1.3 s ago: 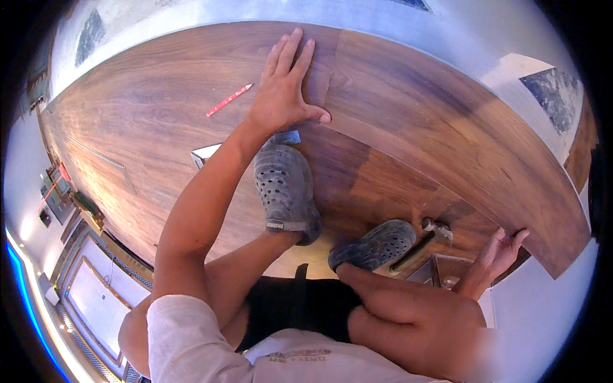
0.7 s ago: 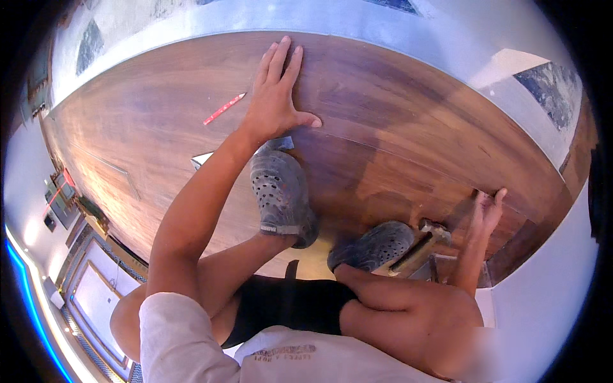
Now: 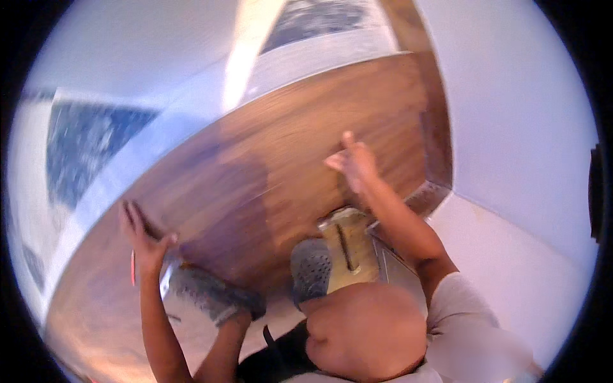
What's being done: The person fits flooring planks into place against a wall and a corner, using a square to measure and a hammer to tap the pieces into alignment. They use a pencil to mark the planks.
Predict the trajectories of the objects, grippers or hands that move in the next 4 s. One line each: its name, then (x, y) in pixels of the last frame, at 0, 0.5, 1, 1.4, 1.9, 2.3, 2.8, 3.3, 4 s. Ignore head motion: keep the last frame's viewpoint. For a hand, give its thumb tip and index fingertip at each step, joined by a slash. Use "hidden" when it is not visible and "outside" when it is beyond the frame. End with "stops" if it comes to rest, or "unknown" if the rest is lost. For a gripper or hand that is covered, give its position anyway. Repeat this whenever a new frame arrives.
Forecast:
wood-grain flooring plank: (283, 139) (267, 138) (271, 126) (281, 113) (283, 125) (279, 126) (277, 129) stops
claw hammer: (340, 235) (340, 235) (340, 235) (340, 235) (341, 230) (350, 225) (358, 167) (295, 38) (258, 48)
left hand: (178, 236)/(130, 202) (179, 240)/(134, 209) (169, 222)/(131, 194) (113, 263)/(104, 239) (181, 188)/(161, 156) (173, 192)/(147, 162) (172, 187)/(151, 155) (170, 189)/(151, 159) (170, 189)/(150, 162)
right hand: (347, 135)/(344, 144) (329, 146)/(334, 154) (314, 146)/(329, 141) (314, 140)/(328, 140) (330, 203)/(334, 200) (342, 229)/(355, 218) (345, 172)/(353, 151) (290, 46)/(280, 30) (258, 61)/(241, 48)

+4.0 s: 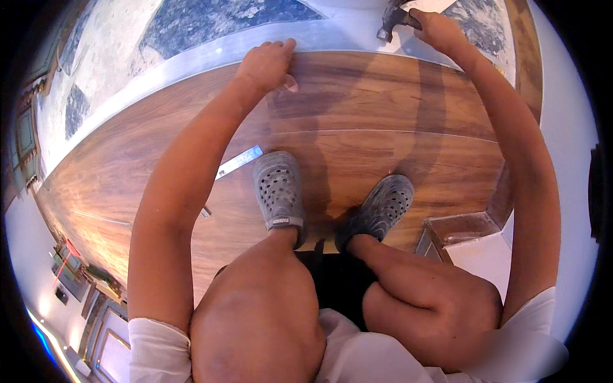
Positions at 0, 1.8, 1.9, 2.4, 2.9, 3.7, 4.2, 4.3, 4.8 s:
claw hammer: (426, 25) (384, 4) (388, 15) (419, 21) (466, 38) (424, 138) (430, 150) stops
left hand: (291, 84)/(287, 51) (296, 85)/(287, 59) (294, 85)/(286, 58) (295, 83)/(290, 56) (279, 90)/(275, 65) (271, 91)/(269, 60) (276, 95)/(271, 62) (283, 97)/(279, 62) (297, 120)/(280, 87)
right hand: (417, 34)/(408, 16) (379, 13)/(373, 5) (380, 14)/(374, 6) (407, 21)/(398, 14) (459, 44)/(450, 36) (421, 125)/(427, 128) (476, 103)/(483, 101) (474, 99)/(486, 93) (474, 96)/(487, 88)

